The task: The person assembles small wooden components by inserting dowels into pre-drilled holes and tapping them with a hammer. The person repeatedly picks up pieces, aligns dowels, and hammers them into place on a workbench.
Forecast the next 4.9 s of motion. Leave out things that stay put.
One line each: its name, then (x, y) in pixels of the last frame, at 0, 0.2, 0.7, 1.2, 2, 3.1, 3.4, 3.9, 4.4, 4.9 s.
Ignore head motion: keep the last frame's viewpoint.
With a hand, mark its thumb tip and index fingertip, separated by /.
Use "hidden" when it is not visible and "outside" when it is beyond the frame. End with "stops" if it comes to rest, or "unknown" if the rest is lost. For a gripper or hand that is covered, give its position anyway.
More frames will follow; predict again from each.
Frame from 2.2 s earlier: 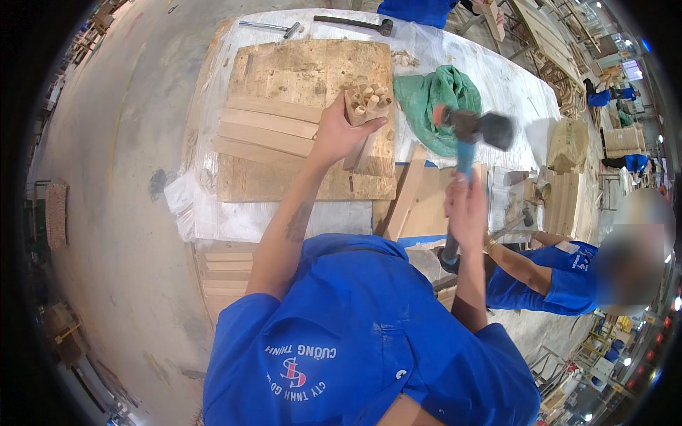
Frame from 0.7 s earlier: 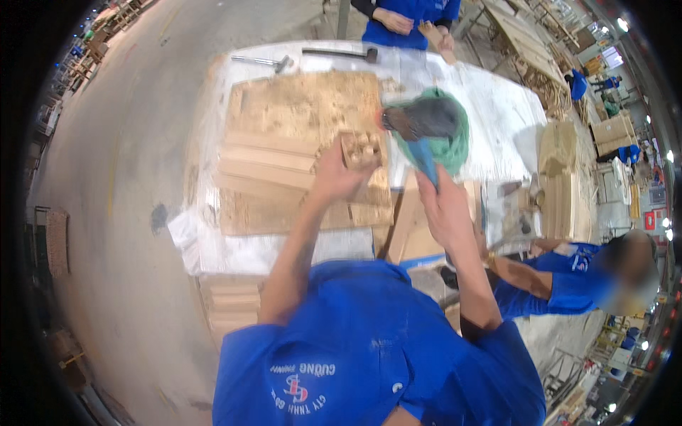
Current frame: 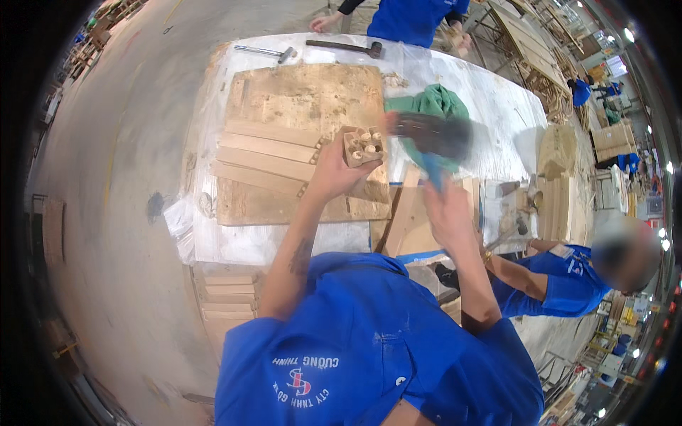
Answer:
bundle of wooden slats with dowels: (361, 154) (361, 151) (370, 163) (375, 163) (380, 168) (366, 162) (369, 159) (366, 163) (359, 161) (364, 163)
blue-handled mallet with orange tip: (432, 163) (472, 162) (489, 179) (492, 178) (440, 192) (566, 255) (500, 239) (410, 198) (435, 177) (479, 187)
left hand: (377, 160)/(361, 130) (375, 163)/(362, 137) (388, 171)/(375, 141) (393, 176)/(378, 145) (394, 182)/(383, 151) (384, 168)/(369, 143) (387, 168)/(370, 143) (390, 175)/(374, 147) (378, 164)/(364, 142) (382, 172)/(369, 144)
right hand: (434, 180)/(436, 176) (458, 180)/(448, 189) (467, 199)/(461, 196) (469, 203)/(463, 192) (431, 210)/(431, 212) (542, 261)/(525, 231) (464, 240)/(457, 230) (416, 220)/(424, 214) (436, 199)/(441, 200) (455, 198)/(452, 194)

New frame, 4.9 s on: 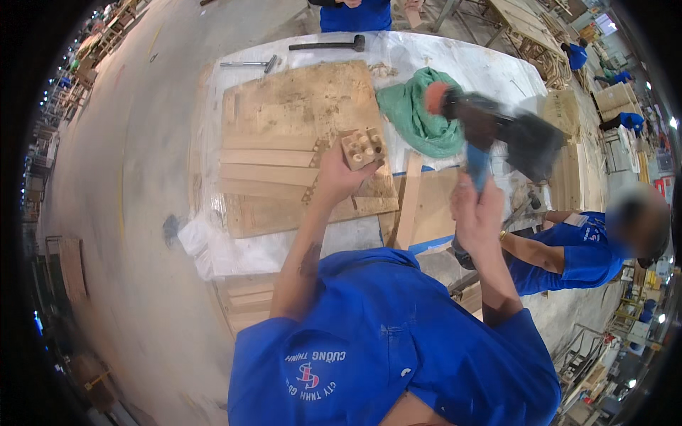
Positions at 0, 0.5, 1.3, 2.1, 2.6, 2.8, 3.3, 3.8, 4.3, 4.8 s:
bundle of wooden slats with dowels: (361, 155) (379, 161) (351, 158) (367, 163) (363, 160) (373, 163) (383, 163) (380, 164) (376, 169) (372, 170)
blue-handled mallet with orange tip: (478, 163) (497, 183) (458, 194) (437, 222) stops
left hand: (380, 162)/(363, 136) (397, 171)/(382, 146) (369, 164)/(356, 138) (382, 172)/(367, 146) (378, 167)/(358, 144) (392, 168)/(371, 146) (402, 168)/(382, 144) (395, 173)/(378, 145) (392, 173)/(375, 149) (388, 177)/(372, 153)
right hand: (454, 177)/(452, 174) (452, 194)/(454, 183) (446, 196)/(449, 193) (463, 125)/(461, 118) (431, 125)/(433, 110) (430, 129)/(433, 109) (433, 125)/(434, 117) (461, 117)/(458, 117) (460, 117)/(454, 118) (458, 107)/(452, 107)

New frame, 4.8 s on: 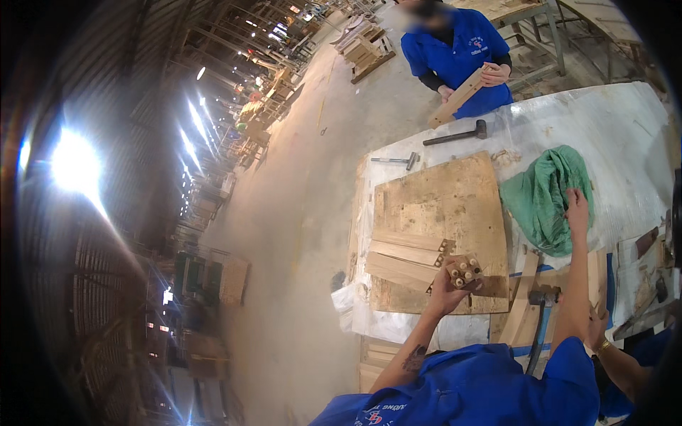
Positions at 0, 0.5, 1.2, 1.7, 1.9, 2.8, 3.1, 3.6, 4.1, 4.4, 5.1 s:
bundle of wooden slats with dowels: (465, 277) (461, 274) (465, 274) (472, 267) (471, 268) (469, 272) (470, 273) (472, 266) (468, 268) (466, 269) (437, 270)
small wooden dowel: hidden hidden (572, 190) (498, 256) (480, 271) (470, 269) (466, 269) (471, 263) (465, 269) (461, 269) hidden
left hand: (478, 283)/(468, 260) (477, 282)/(464, 259) (478, 281)/(468, 255) (484, 278)/(472, 252) (483, 280)/(472, 251) (480, 282)/(468, 253) (482, 283)/(469, 255) (481, 277)/(471, 250) (479, 280)/(467, 252) (477, 279)/(467, 252) (449, 268)/(441, 246)
right hand: (573, 189)/(571, 188) (574, 198)/(571, 194) (571, 188)/(573, 187) (501, 264)/(503, 250) (485, 281)/(485, 269) (476, 277)/(484, 273) (486, 285)/(482, 278) (489, 281)/(480, 268) (481, 286)/(475, 278) (479, 285)/(473, 277) (545, 317)/(558, 312)

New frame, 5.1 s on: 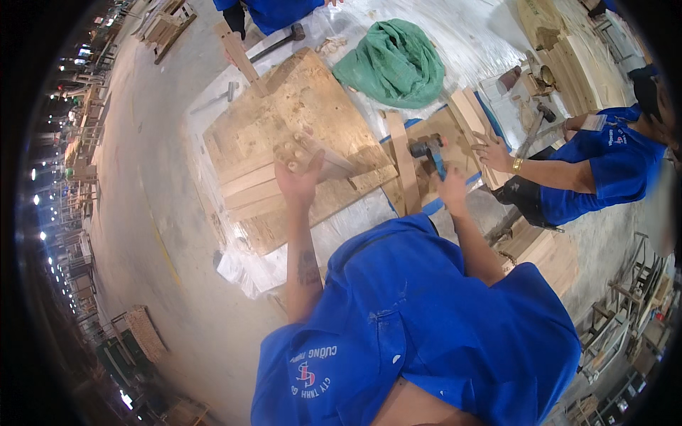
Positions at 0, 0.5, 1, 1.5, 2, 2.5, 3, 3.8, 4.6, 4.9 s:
bundle of wooden slats with dowels: (309, 158) (314, 143) (327, 144) (315, 145) (331, 145) (329, 145) (332, 146) (319, 150) (331, 159) (331, 162)
blue-handled mallet with orange tip: (438, 163) (428, 131) (376, 150) (406, 152) (424, 150) (431, 144) (417, 161) (379, 143) (379, 165) (434, 161)
left hand: (320, 149)/(301, 131) (332, 142)/(311, 129) (342, 141)/(322, 127) (333, 144)/(312, 129) (349, 148)/(323, 130) (348, 147)/(322, 130) (349, 149)/(321, 127) (337, 147)/(315, 129) (349, 161)/(327, 143) (351, 161)/(332, 142)
right hand: (440, 169)/(450, 160) (427, 139)/(430, 136) (385, 152)/(394, 140) (404, 168)/(410, 156) (395, 173)/(402, 156) (404, 156)/(416, 146) (404, 169)/(405, 154) (394, 156)/(405, 146) (392, 179)/(403, 169) (436, 168)/(444, 163)

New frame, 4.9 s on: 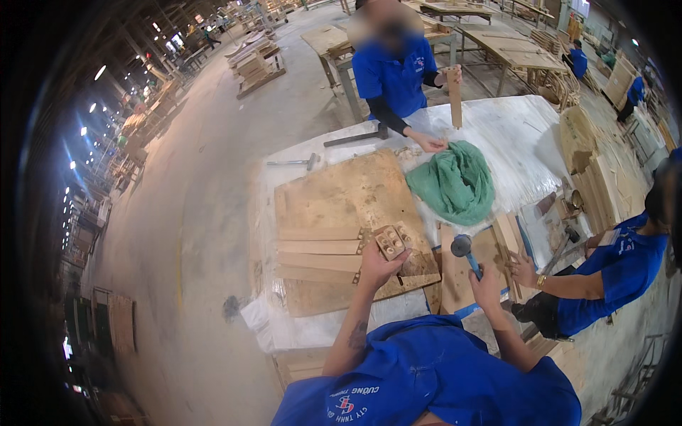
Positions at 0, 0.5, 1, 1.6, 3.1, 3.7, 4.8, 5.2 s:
bundle of wooden slats with dowels: (391, 248) (367, 239) (368, 239) (380, 246) (391, 241) (398, 242) (378, 237) (376, 234)
left hand: (408, 251)/(395, 232) (365, 215)/(349, 204) (329, 188)/(331, 180) (323, 187)/(361, 177) (366, 227)/(376, 208) (379, 229)/(387, 211) (361, 224)/(371, 210) (347, 216)/(369, 205)
right hand: (471, 270)/(477, 267) (462, 272)/(465, 258) (404, 244)/(381, 263) (405, 255)/(365, 275) (387, 264)/(382, 227) (395, 265)/(392, 228) (392, 221)/(377, 206) (396, 210)/(373, 205)

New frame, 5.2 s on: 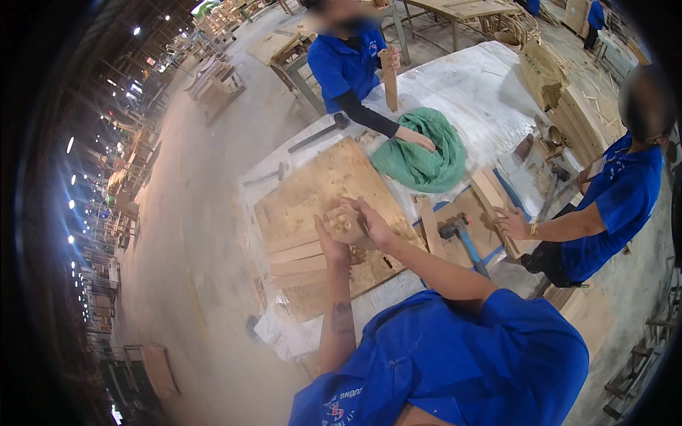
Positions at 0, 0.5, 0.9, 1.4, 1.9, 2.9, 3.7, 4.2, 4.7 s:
left hand: (314, 216)/(334, 199) (335, 206)/(338, 191) (339, 210)/(338, 195) (324, 217)/(320, 204) (328, 234)/(335, 203) (331, 226)/(338, 204) (335, 225)/(349, 209) (378, 224)/(346, 204) (363, 230)/(335, 221)
right hand: (358, 198)/(336, 199) (346, 196)/(335, 188) (346, 199)/(341, 188) (345, 204)/(339, 218) (362, 199)/(353, 209) (355, 202)/(343, 211) (362, 202)/(347, 203) (370, 198)/(361, 205) (470, 251)/(481, 241)

